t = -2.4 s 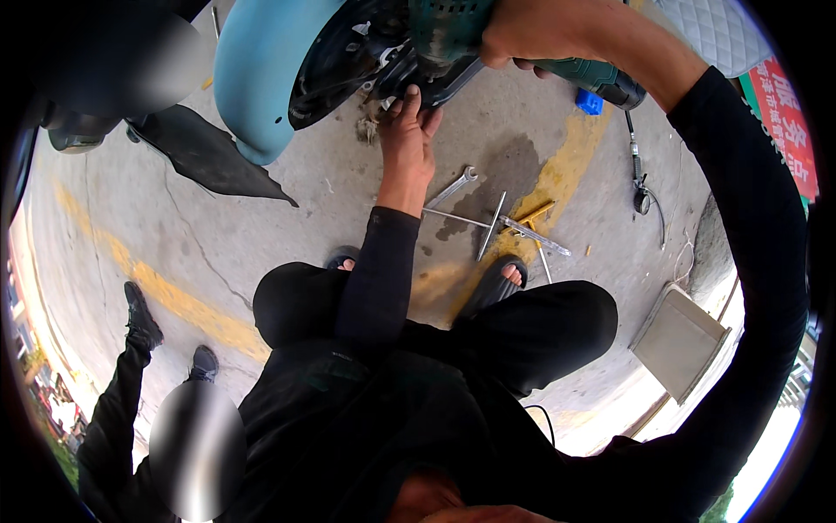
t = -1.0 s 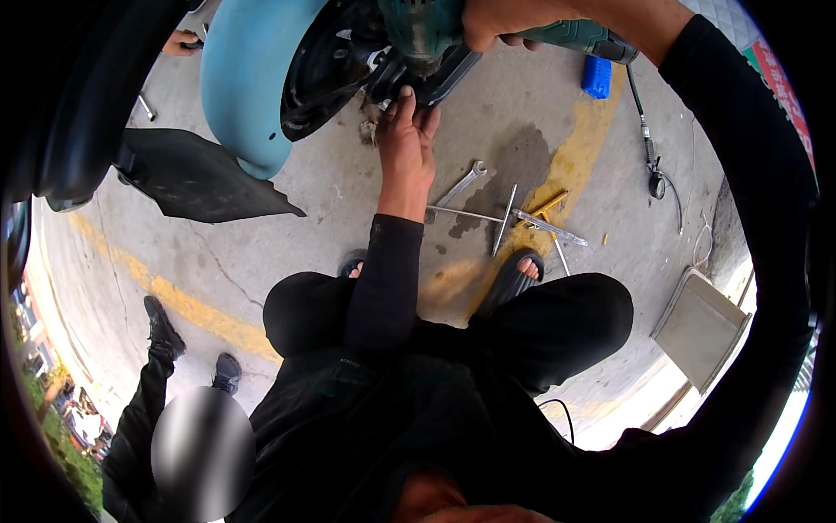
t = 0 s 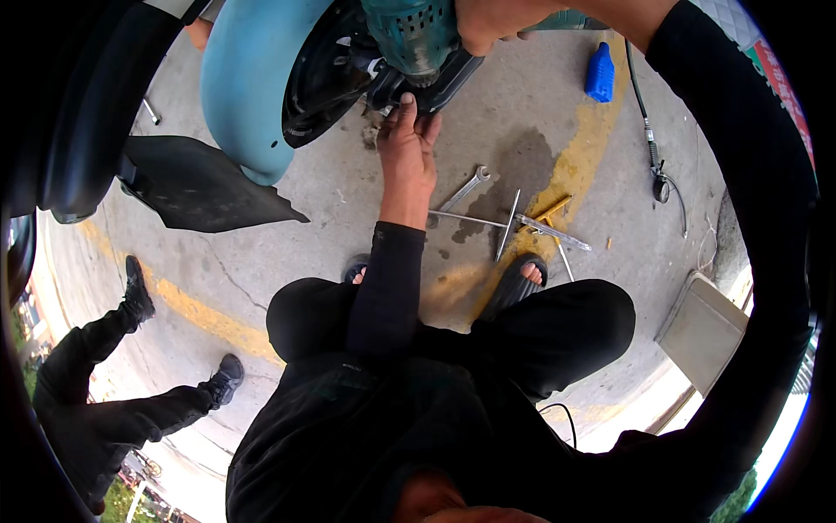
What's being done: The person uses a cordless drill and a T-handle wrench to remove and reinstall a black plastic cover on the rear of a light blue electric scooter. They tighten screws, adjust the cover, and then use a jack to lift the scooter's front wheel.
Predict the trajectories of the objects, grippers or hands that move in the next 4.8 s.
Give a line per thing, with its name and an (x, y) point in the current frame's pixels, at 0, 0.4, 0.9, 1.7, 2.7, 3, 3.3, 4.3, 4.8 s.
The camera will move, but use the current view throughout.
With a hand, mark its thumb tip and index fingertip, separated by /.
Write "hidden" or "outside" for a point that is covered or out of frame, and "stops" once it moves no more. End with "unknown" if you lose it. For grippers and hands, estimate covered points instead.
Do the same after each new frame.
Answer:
teal cordless drill: (421, 26) (424, 27) (505, 162) (536, 235) (543, 216) (529, 207) (451, 216) hidden hidden
bunch of T-handle wrenches and spanners: (512, 221) (512, 221) (512, 221) (497, 215) (533, 209) (521, 205) (467, 245) hidden hidden
left hand: (408, 97)/(407, 102) (412, 97)/(411, 101) (462, 189)/(443, 166) (473, 242)/(463, 240) (551, 230)/(547, 247) (553, 222)/(544, 228) (472, 225)/(471, 217) (238, 169)/(238, 170) (323, 259)/(314, 249)
right hand: (483, 52)/(498, 42) (496, 36)/(477, 26) unknown

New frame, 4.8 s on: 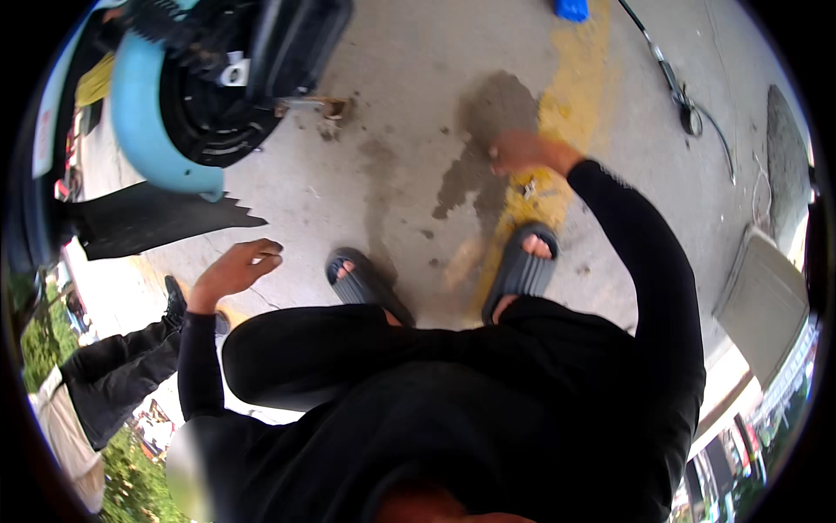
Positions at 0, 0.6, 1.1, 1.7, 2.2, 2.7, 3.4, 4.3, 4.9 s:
left hand: (278, 260)/(276, 251) (388, 283)/(401, 243) (377, 321)/(382, 277) (331, 305)/(339, 273) (330, 304)/(342, 276) (335, 307)/(343, 272) (339, 315)/(350, 279) (413, 300)/(408, 287) outside
right hand: (495, 167)/(496, 154) (533, 203)/(525, 196) (488, 132)/(482, 124) unknown

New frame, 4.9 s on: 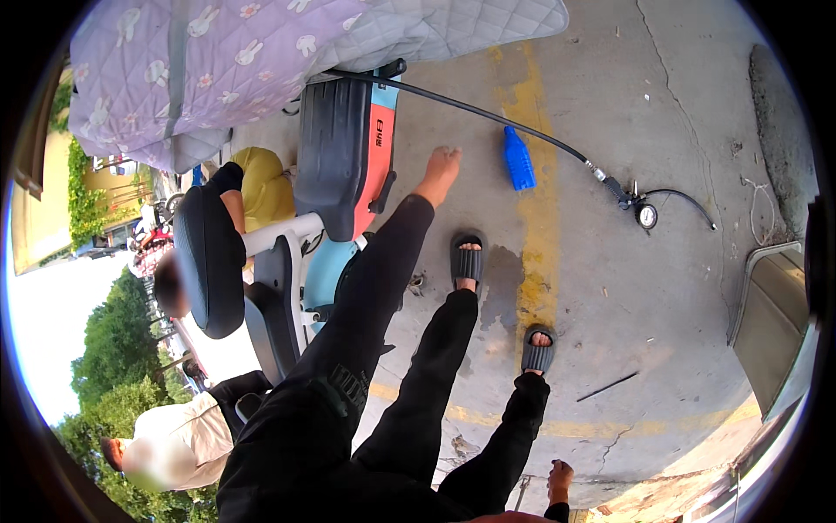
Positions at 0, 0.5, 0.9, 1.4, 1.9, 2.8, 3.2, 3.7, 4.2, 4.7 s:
tire inflator with gauge and black hose: (630, 200) (635, 215) (505, 247) (503, 168) (749, 202) hidden hidden hidden hidden hidden
left hand: (459, 150)/(456, 153) (414, 152)/(434, 165) (190, 210)/(211, 235) unknown
right hand: (556, 462)/(550, 463) (587, 355)/(555, 356) (575, 245)/(530, 248) (536, 191)/(445, 177) (806, 218)/(764, 176) unknown

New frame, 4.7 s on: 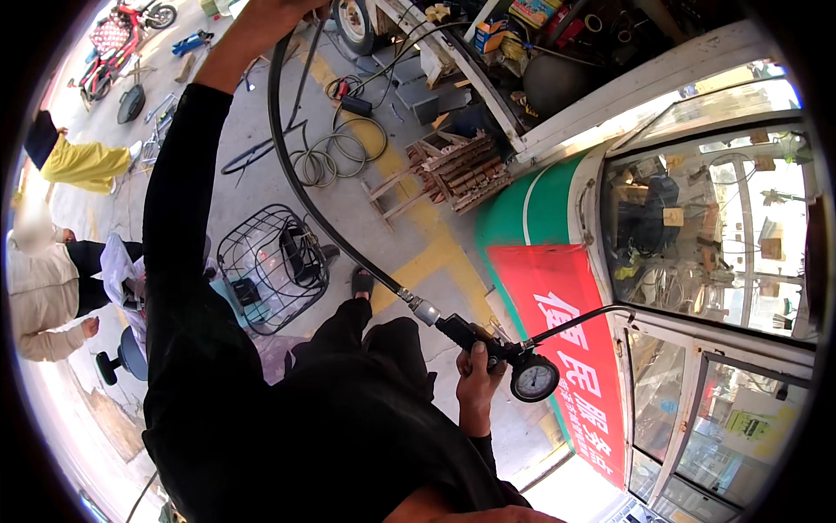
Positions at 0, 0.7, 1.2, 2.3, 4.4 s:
tire inflator with gauge and black hose: (495, 349) (546, 112) (476, 37) outside hidden
left hand: outside (334, 203)/(327, 189) (327, 73)/(335, 42) (342, 32)/(339, 31) (285, 154)/(288, 164)
right hand: (477, 342)/(473, 328) (525, 105)/(527, 108) (460, 31)/(475, 29) outside (436, 2)/(437, 1)

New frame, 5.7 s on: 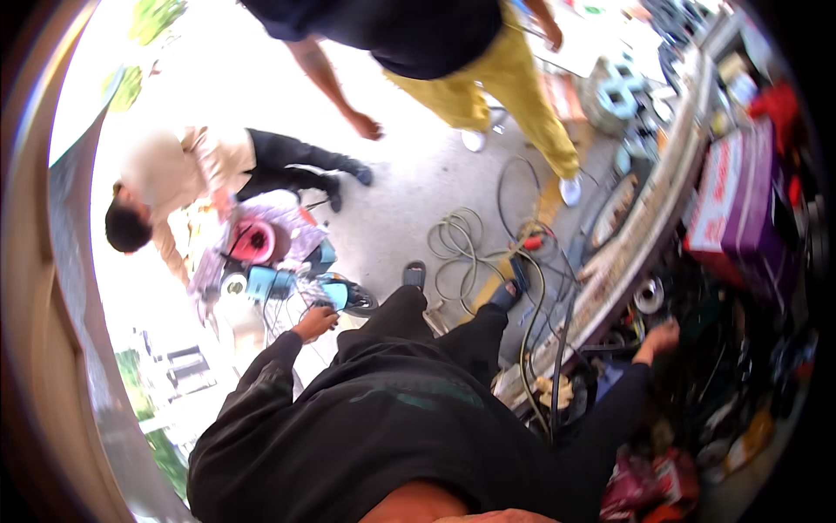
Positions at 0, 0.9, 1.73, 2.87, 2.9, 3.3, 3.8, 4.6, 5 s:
small silver ring-shaped part: hidden (425, 211) (409, 58) hidden hidden hidden hidden hidden hidden
left hand: (332, 319)/(332, 321) (351, 293)/(354, 297) (307, 194)/(311, 199) (322, 53)/(324, 59) (325, 50)/(327, 56) outside/(359, 0) outside outside/(505, 2) outside
right hand: (670, 314)/(671, 313) (429, 194)/(422, 200) (420, 44)/(410, 52) (472, 64)/(471, 70) (472, 67)/(470, 73) (467, 44)/(463, 48) (376, 15)/(372, 18) outside outside

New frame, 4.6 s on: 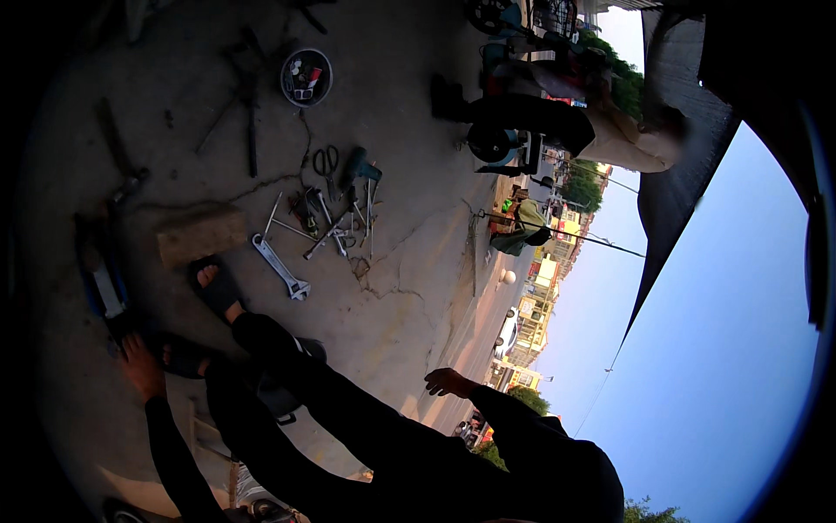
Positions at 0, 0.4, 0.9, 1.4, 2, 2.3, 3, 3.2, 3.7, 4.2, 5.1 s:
blue floor jack: (104, 281) (112, 330) (183, 501) (168, 480) (148, 406) (165, 329) (386, 33) (404, 47) (449, 21) outside outside
left hand: (144, 346)/(132, 333) (150, 373)/(135, 369) outside outside (172, 490)/(144, 469) (192, 369)/(164, 345) (407, 97)/(367, 97) (418, 92)/(395, 92) (468, 35)/(453, 30) (531, 13)/(521, 3) outside
right hand: (429, 377)/(424, 380) (441, 373)/(434, 376) (430, 380)/(423, 386) (435, 382)/(426, 384) (396, 399)/(388, 406) (408, 340)/(402, 350) (460, 241)/(449, 242) (461, 255)/(456, 259) (509, 162)/(502, 163) (539, 75)/(534, 75) (555, 8)/(560, 16)

